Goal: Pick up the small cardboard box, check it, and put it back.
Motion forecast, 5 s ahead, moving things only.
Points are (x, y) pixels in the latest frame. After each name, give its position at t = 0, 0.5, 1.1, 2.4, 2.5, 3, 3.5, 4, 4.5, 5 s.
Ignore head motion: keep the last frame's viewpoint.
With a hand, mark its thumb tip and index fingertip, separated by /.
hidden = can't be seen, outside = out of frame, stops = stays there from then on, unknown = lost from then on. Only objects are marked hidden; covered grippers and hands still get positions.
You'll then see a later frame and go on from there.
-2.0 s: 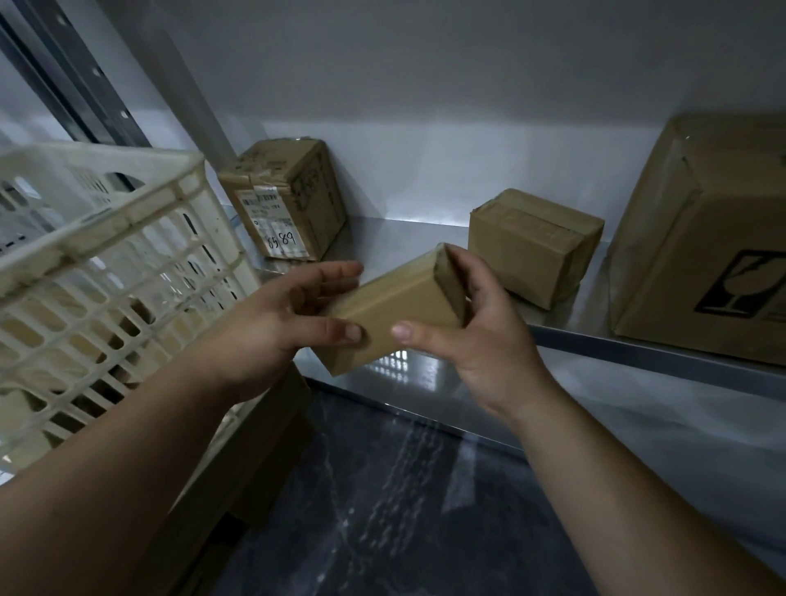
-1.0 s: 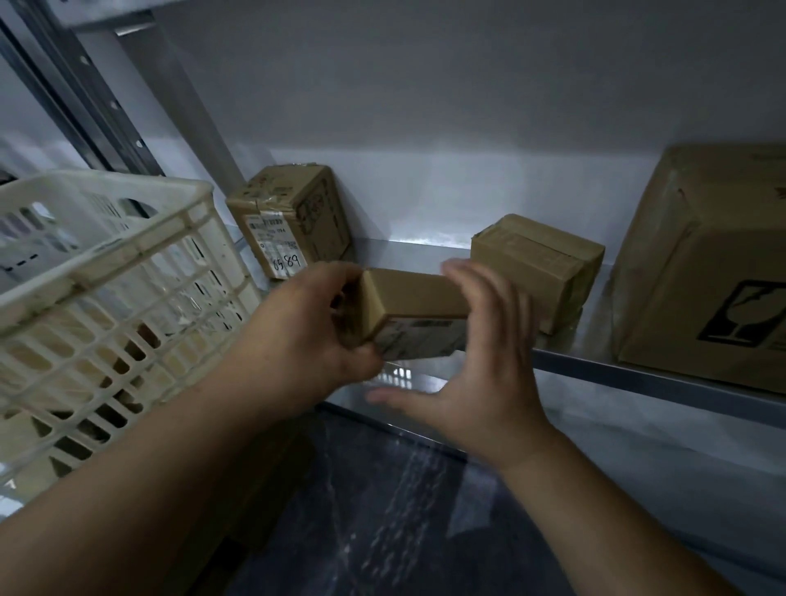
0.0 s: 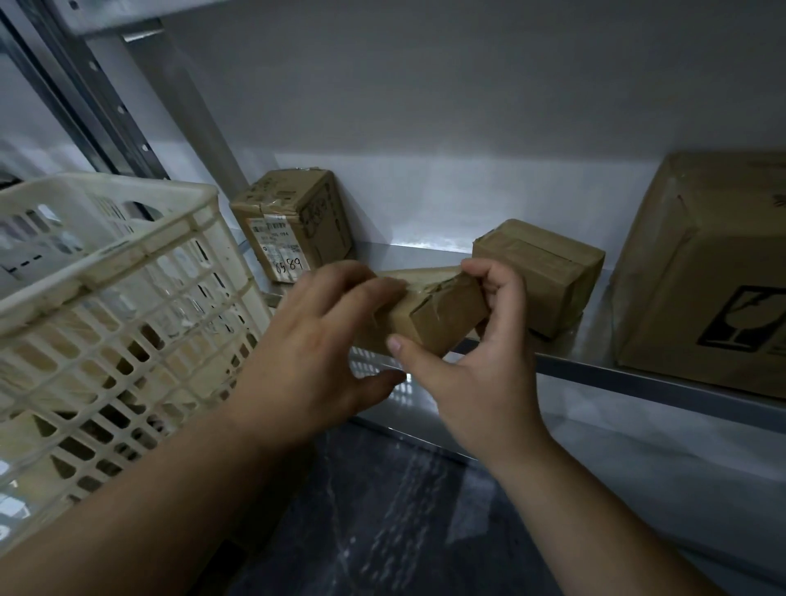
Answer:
small flat cardboard box with red-marked label: (421, 312) (385, 303) (403, 320) (416, 320) (413, 317) (386, 313) (410, 311) (359, 295) (390, 312) (390, 319)
left hand: (394, 367)/(388, 279) (374, 341)/(363, 266) (361, 358)/(368, 265) (404, 374)/(392, 284) (397, 369)/(396, 299) (363, 373)/(362, 303) (376, 307)/(354, 277) (298, 278)/(337, 307) (339, 277)/(361, 324) (410, 320)/(355, 255)
right hand: (392, 348)/(459, 274) (457, 284)/(435, 286) (448, 303)/(440, 283) (380, 352)/(449, 270) (369, 365)/(440, 269) (412, 360)/(430, 291) (416, 351)/(439, 297) (493, 276)/(448, 266) (419, 325)/(428, 296) (468, 284)/(436, 292)

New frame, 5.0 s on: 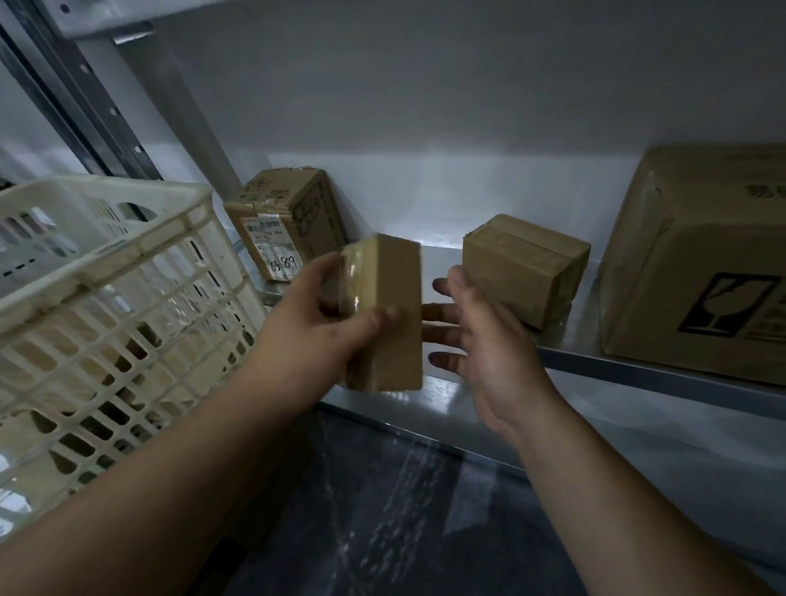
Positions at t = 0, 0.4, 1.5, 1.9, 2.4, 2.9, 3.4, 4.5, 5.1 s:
small flat cardboard box with red-marked label: (382, 312) (361, 314) (352, 390) (360, 356) (386, 297) (389, 304) (360, 225) (346, 226) (355, 228)
left hand: (401, 312)/(347, 250) (336, 280)/(370, 296) (357, 368)/(361, 337) (366, 291)/(341, 251) (364, 319)/(357, 281) (368, 328)/(366, 288) (346, 245)/(344, 219) (347, 249)/(339, 242) (475, 281)/(447, 236)
right hand: (456, 276)/(426, 285) (442, 290)/(403, 301) (386, 367)/(409, 270) (402, 361)/(395, 316) (410, 326)/(417, 286) (406, 323)/(421, 289) (379, 244)/(394, 211) (372, 256)/(397, 222) (499, 287)/(541, 227)

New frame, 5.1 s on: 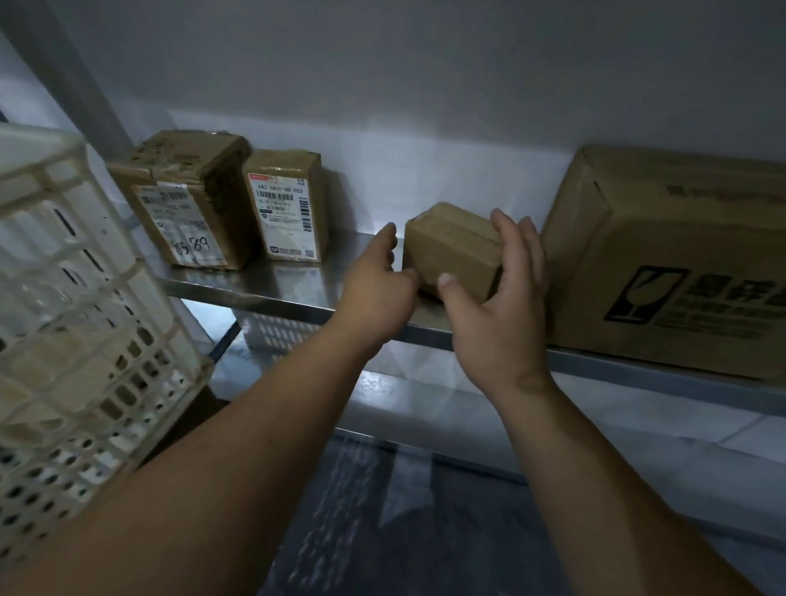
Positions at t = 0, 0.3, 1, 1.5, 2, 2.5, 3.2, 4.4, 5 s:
small cardboard box with handwritten label: (454, 251) (443, 253) (419, 252) (428, 242) (429, 262) (404, 262) (409, 245) (416, 238) (417, 237)
left hand: (418, 269)/(389, 222) (400, 270)/(407, 235) (413, 253)/(391, 215) (451, 274)/(414, 212) (391, 192)/(405, 242) (380, 282)/(395, 238) (385, 319)/(395, 213) (372, 295)/(371, 194) (375, 297)/(368, 197)
right hand: (446, 276)/(488, 215) (442, 275)/(485, 220) (439, 246)/(467, 219) (433, 232)/(473, 221) (410, 307)/(468, 214) (405, 299)/(485, 181) (403, 302)/(443, 214) (448, 239)/(458, 230) (448, 249)/(459, 233)

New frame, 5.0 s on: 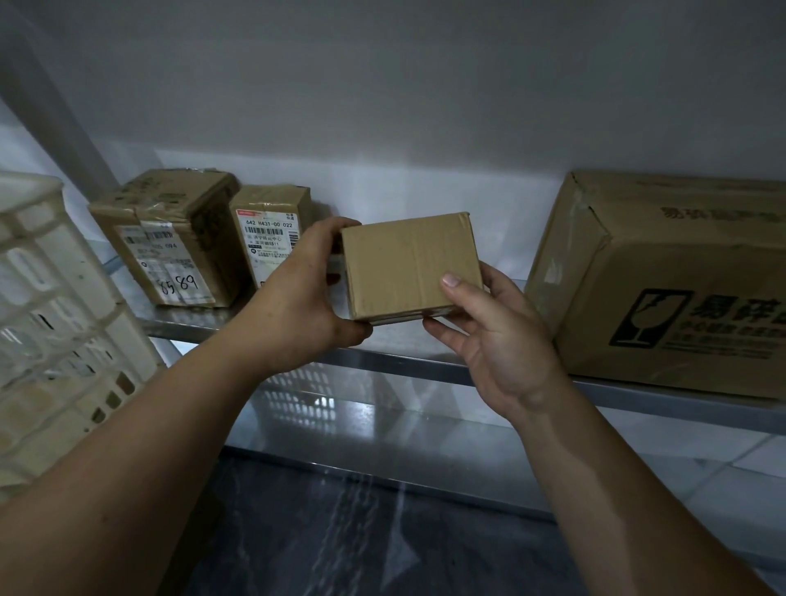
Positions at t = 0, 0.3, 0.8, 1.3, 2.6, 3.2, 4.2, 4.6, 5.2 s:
small cardboard box with handwritten label: (411, 268) (410, 268) (413, 264) (423, 261) (407, 271) (417, 270) (387, 277) (408, 282) (420, 273)
left hand: (371, 331)/(360, 230) (369, 329)/(358, 227) (385, 346)/(356, 207) (419, 331)/(389, 204) (408, 288)/(378, 247) (382, 331)/(384, 224) (388, 323)/(361, 194) (413, 332)/(400, 199) (396, 348)/(371, 208)
right hand: (444, 280)/(454, 262) (444, 280)/(450, 261) (442, 278)/(463, 255) (429, 278)/(472, 237) (463, 252)/(441, 252) (464, 248)/(431, 257) (425, 265)/(455, 216) (408, 273)/(430, 233) (468, 260)/(424, 255)

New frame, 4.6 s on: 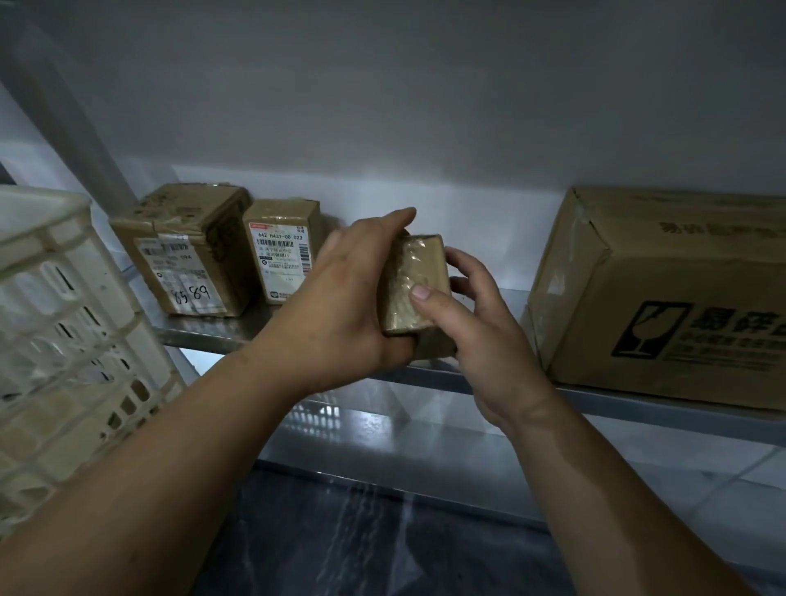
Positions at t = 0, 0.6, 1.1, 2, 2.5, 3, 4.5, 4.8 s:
small cardboard box with handwritten label: (415, 292) (426, 286) (393, 311) (401, 288) (413, 257) (414, 267) (388, 265) (386, 267)
left hand: (420, 341)/(407, 213) (403, 357)/(380, 222) (344, 329)/(380, 235) (335, 251)/(358, 261) (383, 306)/(383, 184) (364, 234)/(377, 250) (349, 260)/(375, 269) (347, 262)/(368, 274)
right hand: (415, 284)/(436, 246) (473, 272)/(430, 266) (432, 268)/(465, 217) (411, 311)/(439, 255) (408, 318)/(434, 206) (466, 247)/(438, 250) (413, 230)/(415, 257) (411, 251)/(415, 269)

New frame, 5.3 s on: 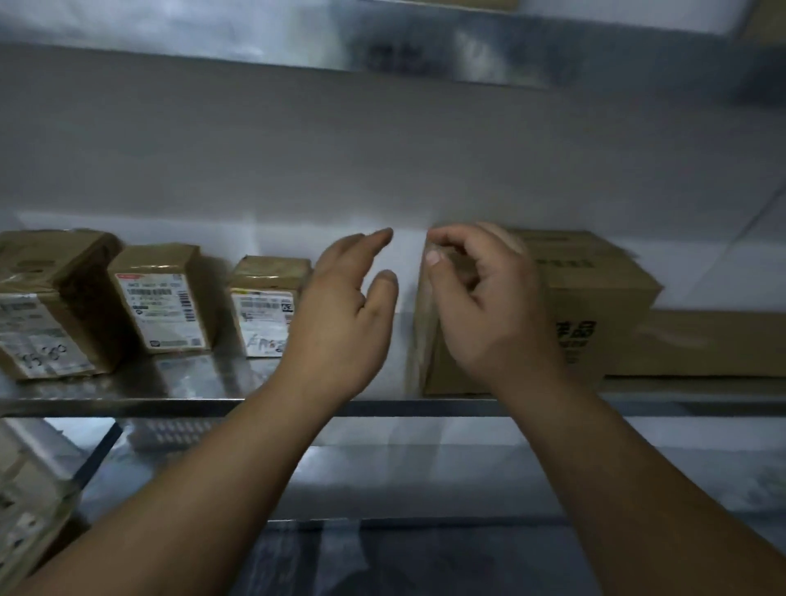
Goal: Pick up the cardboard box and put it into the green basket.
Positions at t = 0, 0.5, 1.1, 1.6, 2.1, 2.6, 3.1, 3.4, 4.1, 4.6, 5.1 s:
large cardboard box with fragile print: (547, 313) (513, 319) (495, 356) (701, 365) outside outside hidden hidden hidden hidden hidden
left hand: (382, 267)/(387, 223) (482, 260)/(473, 248) (459, 256)/(460, 240) unknown
right hand: (441, 246)/(431, 235) (521, 257)/(544, 249) (542, 247)/(592, 251) unknown

